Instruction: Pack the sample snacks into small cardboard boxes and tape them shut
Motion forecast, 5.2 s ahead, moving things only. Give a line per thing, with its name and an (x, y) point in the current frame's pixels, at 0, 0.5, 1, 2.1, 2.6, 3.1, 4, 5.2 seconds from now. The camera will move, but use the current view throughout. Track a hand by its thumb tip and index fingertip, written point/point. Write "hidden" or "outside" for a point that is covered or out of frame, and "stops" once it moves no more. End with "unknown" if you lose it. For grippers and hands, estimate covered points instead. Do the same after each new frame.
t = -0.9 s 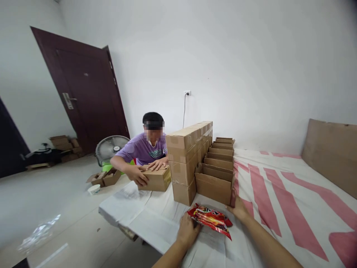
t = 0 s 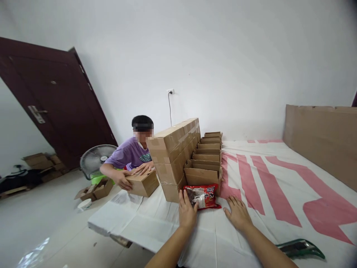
small cardboard box with tape strips: (143, 182) (143, 182) (143, 182) (164, 221) (200, 246) (206, 243) (214, 244) (214, 243)
left hand: (194, 202)/(187, 190) (196, 204)/(200, 192) (200, 223)/(201, 209) (164, 208)/(162, 197) (196, 234)/(197, 218) (195, 219)/(200, 212) (198, 215)/(205, 210) (196, 215)/(198, 208)

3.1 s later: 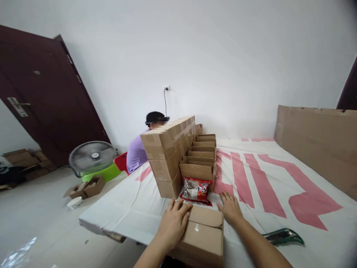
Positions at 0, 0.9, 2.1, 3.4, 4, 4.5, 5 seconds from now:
small cardboard box with tape strips: (198, 234) (205, 233) (205, 233) (204, 234) (209, 236) (206, 241) (203, 245)
green utility knife: (282, 237) (282, 237) (282, 237) (282, 237) (271, 238) (216, 201) (211, 202)
left hand: (188, 212)/(193, 207) (191, 209)/(198, 204) (189, 209)/(192, 203) (190, 209)/(192, 203) (195, 206)/(198, 205) (194, 225)/(197, 205) (194, 225)/(198, 203)
right hand: (219, 203)/(220, 194) (220, 203)/(221, 194) (220, 203)/(221, 194) (243, 209)/(239, 204) (281, 237)/(267, 231) (226, 203)/(210, 197) (202, 212)/(194, 205)

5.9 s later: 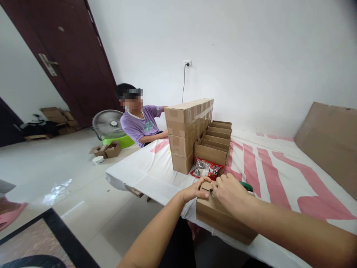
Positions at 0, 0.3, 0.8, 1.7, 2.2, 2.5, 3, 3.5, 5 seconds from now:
green utility knife: (238, 186) (240, 188) (247, 188) (279, 213) (291, 225) stops
left hand: (209, 198)/(210, 183) (209, 198)/(210, 183) (210, 198)/(210, 183) (209, 196)/(210, 182) (209, 196)/(210, 182) (210, 187)/(210, 182) stops
right hand: (221, 195)/(216, 190) (223, 196)/(218, 192) (227, 197)/(222, 193) (285, 217)/(271, 206) (270, 203)/(260, 198) (227, 192)/(221, 194) (215, 193)/(209, 194) (216, 193)/(213, 195) (215, 193)/(210, 196)

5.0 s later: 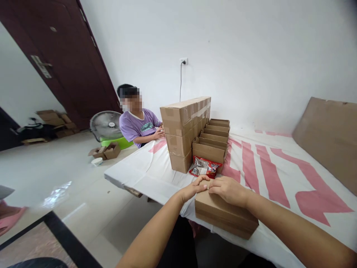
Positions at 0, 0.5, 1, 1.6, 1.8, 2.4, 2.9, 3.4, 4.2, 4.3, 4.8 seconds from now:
small cardboard box with tape strips: (226, 208) (226, 209) (227, 209) (228, 211) (230, 213) (231, 214) (234, 222) (232, 217) (232, 212) stops
left hand: (209, 187)/(208, 181) (209, 187)/(208, 181) (209, 187)/(209, 181) (210, 189)/(210, 182) (211, 190)/(212, 184) (212, 190)/(213, 184) (215, 194)/(216, 187) (215, 194)/(215, 187) (217, 190)/(215, 187) stops
right hand: (213, 191)/(208, 194) (213, 192)/(207, 194) (216, 189)/(212, 192) (218, 191)/(216, 196) (219, 193)/(216, 199) (220, 191)/(219, 197) (227, 199)/(226, 206) (248, 217)/(244, 224) outside outside outside

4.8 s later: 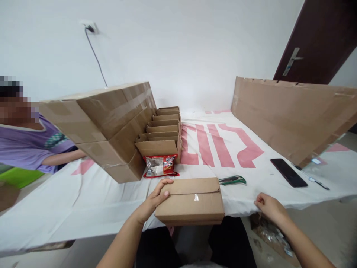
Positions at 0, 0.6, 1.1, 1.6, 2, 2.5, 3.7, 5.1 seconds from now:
small cardboard box with tape strips: (191, 201) (193, 202) (194, 203) (194, 205) (195, 203) (195, 203) (199, 210) (163, 189)
purple tissue pack: hidden hidden (191, 208) (191, 208) (191, 208) (191, 208) hidden (163, 136)
left hand: (170, 189)/(171, 183) (168, 191)/(169, 176) (169, 211)/(163, 205) (165, 239)/(173, 236) (168, 236)/(167, 223) (166, 234)/(160, 228) (166, 232)/(162, 227) unknown
right hand: (257, 202)/(258, 205) (257, 193)/(253, 192) (233, 195)/(226, 190) (215, 213)/(202, 206) (210, 216)/(200, 212) (223, 195)/(226, 199) (180, 216)/(174, 211) (166, 130)/(166, 130)

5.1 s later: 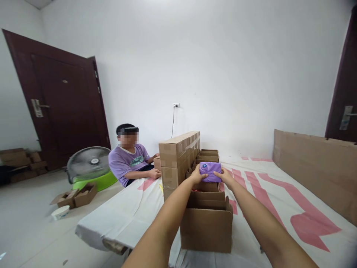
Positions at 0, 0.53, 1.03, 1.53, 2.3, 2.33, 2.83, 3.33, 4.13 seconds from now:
small cardboard box with tape strips: (206, 223) (206, 223) (206, 223) (206, 223) (205, 221) (205, 221) (198, 214) (196, 212) (196, 212)
purple tissue pack: (210, 172) (212, 176) (212, 179) (219, 176) (237, 257) (234, 256) (210, 251) (204, 251) (199, 246)
right hand: (214, 168)/(213, 168) (215, 173)/(215, 172) (215, 176)/(215, 175) (225, 173)/(227, 172) outside/(236, 242) outside/(233, 242) outside/(219, 235) outside/(217, 243) (218, 266)/(216, 239)

